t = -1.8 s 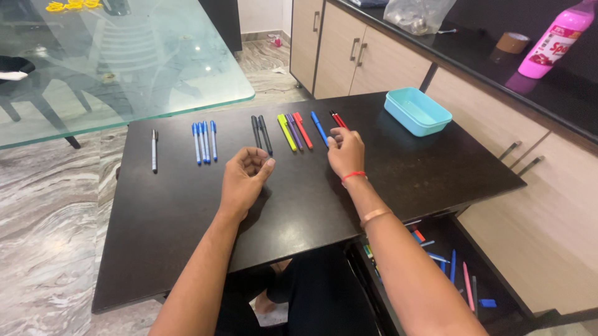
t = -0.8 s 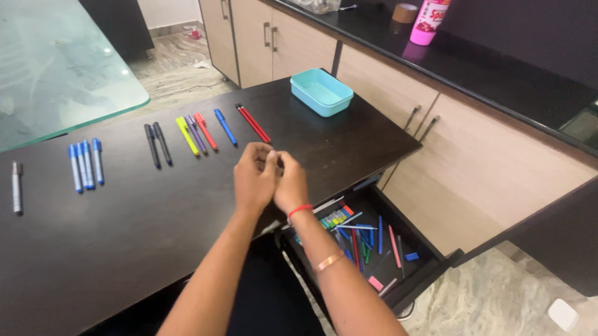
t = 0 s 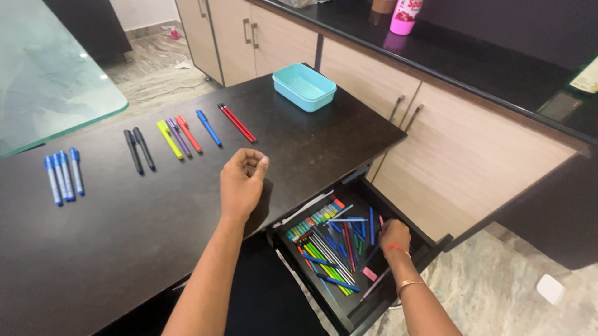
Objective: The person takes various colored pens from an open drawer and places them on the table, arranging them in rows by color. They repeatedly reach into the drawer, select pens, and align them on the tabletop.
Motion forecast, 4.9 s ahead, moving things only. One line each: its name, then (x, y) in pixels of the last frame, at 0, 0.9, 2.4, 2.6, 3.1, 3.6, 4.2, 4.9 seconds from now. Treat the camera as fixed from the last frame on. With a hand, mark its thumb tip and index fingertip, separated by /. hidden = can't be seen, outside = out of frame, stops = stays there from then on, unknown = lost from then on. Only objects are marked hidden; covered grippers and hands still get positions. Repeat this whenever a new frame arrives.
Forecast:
pink pen: (382, 225) (294, 146) (146, 198) (147, 199) (149, 200) (143, 201) stops
left hand: (266, 158)/(263, 158) (258, 152)/(260, 151) (160, 194)/(158, 187) (159, 195)/(158, 189) (163, 194)/(158, 192) (169, 180)/(162, 177) (246, 151)/(242, 149) (248, 150)/(249, 154)
right hand: (381, 233)/(384, 229) (298, 144)/(301, 139) (239, 154)/(244, 156) (238, 154)/(244, 157) (238, 154)/(244, 156) (239, 153)/(244, 156) (259, 146)/(261, 152) (367, 273)/(370, 265)

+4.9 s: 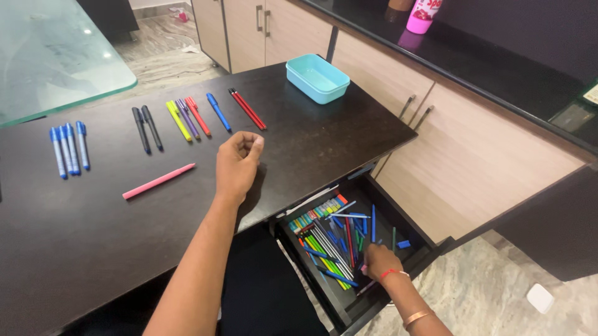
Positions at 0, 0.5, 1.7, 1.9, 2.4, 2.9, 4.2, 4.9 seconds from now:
pink pen: (159, 181) (159, 181) (159, 181) (159, 181) (147, 184) (144, 167) (151, 171) (154, 139)
pink pen cap: (364, 269) (368, 175) (259, 139) (259, 137) (219, 136) (208, 139) (183, 156) (145, 115)
left hand: (261, 139)/(262, 143) (260, 140)/(261, 144) (153, 144)/(148, 138) (143, 158)/(138, 155) (171, 182)/(158, 177) (154, 168)/(147, 161) (158, 171)/(150, 169) (138, 145)/(135, 145)
right hand: (366, 271)/(369, 263) (368, 178)/(366, 179) (251, 138)/(254, 131) (250, 140)/(253, 134) (214, 139)/(217, 127) (201, 143)/(204, 132) (179, 153)/(176, 152) (167, 162)/(170, 156)

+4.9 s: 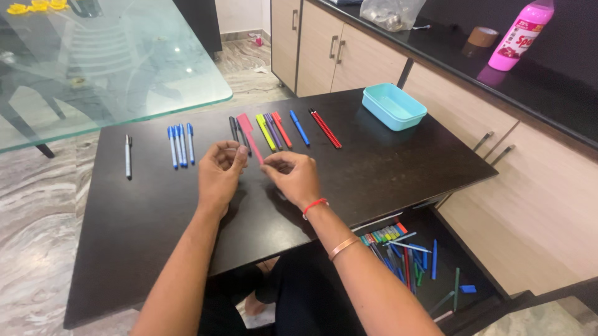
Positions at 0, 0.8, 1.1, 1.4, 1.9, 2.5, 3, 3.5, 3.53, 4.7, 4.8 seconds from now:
pink pen: (253, 145) (255, 131) (260, 135) stops
blue pen: (435, 259) (435, 259) (435, 259) (435, 259) (435, 259) (435, 259) (435, 259) (435, 259) (435, 259) (430, 272) (430, 272)
left hand: (244, 149)/(239, 148) (238, 147)/(238, 155) (239, 148)/(238, 154) (241, 149)/(240, 155) (297, 148)/(289, 152) (380, 154)/(376, 156) (382, 158)/(378, 160) stops
right hand: (263, 167)/(265, 162) (255, 142)/(258, 139) (260, 146)/(263, 143) (309, 163)/(313, 162) (347, 165)/(349, 165) (392, 179)/(390, 175) (422, 293)/(427, 293) (394, 315)/(397, 301) (395, 314)/(396, 300) (424, 285)/(438, 282) (423, 283)/(436, 281)

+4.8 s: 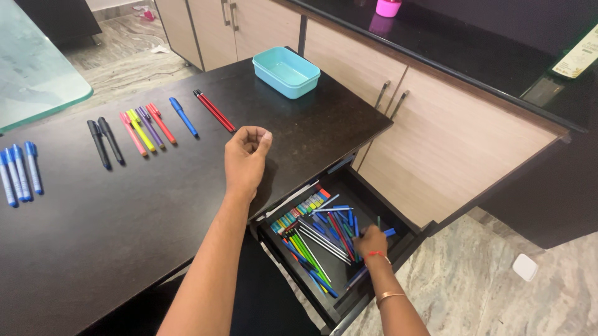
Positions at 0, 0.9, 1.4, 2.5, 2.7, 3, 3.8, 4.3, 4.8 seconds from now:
blue pen: (356, 227) (258, 126) (223, 140) (124, 190) stops
blue pen cap: (389, 232) (389, 232) (389, 232) (389, 232) (389, 232) (389, 232) hidden hidden (249, 147)
left hand: (270, 134)/(267, 137) (257, 130)/(259, 128) (225, 141)/(221, 134) (151, 160)/(148, 156) (220, 147)/(220, 141) (249, 155)/(246, 151) (241, 149)/(240, 150) (238, 149)/(238, 151) (232, 145)/(232, 145)
right hand: (353, 238)/(364, 232) (258, 136)/(259, 136) (255, 132)/(260, 139) (242, 139)/(248, 142) (247, 135)/(253, 139) (251, 138)/(251, 140) (378, 232)/(381, 226) (363, 218)/(379, 217) (248, 151)/(252, 136)

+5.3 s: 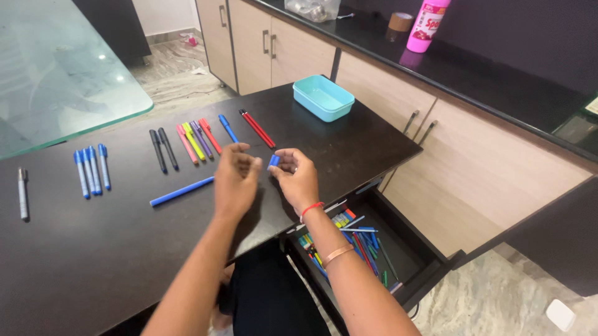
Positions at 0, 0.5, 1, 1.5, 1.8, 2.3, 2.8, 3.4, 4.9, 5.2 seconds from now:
blue pen: (183, 191) (183, 191) (171, 182) (178, 184) (181, 185) (181, 185) (174, 177) (169, 163) (219, 135) (219, 135)
blue pen cap: (274, 161) (262, 162) (230, 165) (220, 169) (208, 175) (204, 178) (201, 167) (150, 142) (212, 121) (212, 121)
left hand: (258, 159)/(247, 147) (168, 183)/(159, 169) (169, 184)/(164, 180) (174, 188)/(168, 183) (172, 188)/(170, 184) (170, 189)/(168, 189) (164, 181)/(162, 176) (174, 174)/(173, 166) (247, 158)/(245, 158) (298, 153)/(291, 148)
right hand: (271, 168)/(275, 154) (255, 169)/(262, 156) (231, 164)/(235, 157) (223, 167)/(225, 161) (209, 176)/(212, 166) (207, 178)/(207, 169) (206, 175)/(212, 158) (192, 189)/(194, 181) (276, 166)/(280, 173) (296, 154)/(297, 159)

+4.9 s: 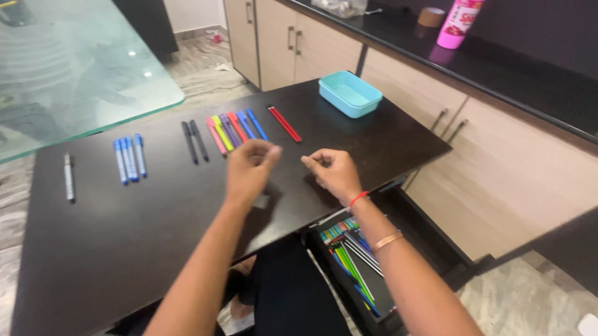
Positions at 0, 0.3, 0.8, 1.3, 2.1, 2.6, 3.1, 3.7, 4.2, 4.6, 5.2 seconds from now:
black and white striped pencil: hidden hidden hidden (379, 261) (364, 134) (299, 119) (317, 100) (310, 107) (314, 113) stops
left hand: (277, 149)/(274, 150) (326, 146)/(320, 141) (317, 149)/(313, 142) (317, 150)/(313, 146) (317, 150)/(316, 148) (303, 126)/(297, 128) (300, 129)/(297, 132) (301, 131)/(297, 134) (345, 156)/(340, 151) (349, 161)/(346, 164) (347, 159)/(343, 162)
right hand: (304, 158)/(307, 166) (324, 148)/(324, 153) (381, 263)/(377, 260) (376, 281)/(382, 274) (348, 159)/(351, 154) (311, 154)/(313, 146) (324, 117)/(328, 111) (321, 129)/(327, 119) (333, 173)/(334, 159) (372, 220)/(371, 220) (368, 274)/(370, 271)

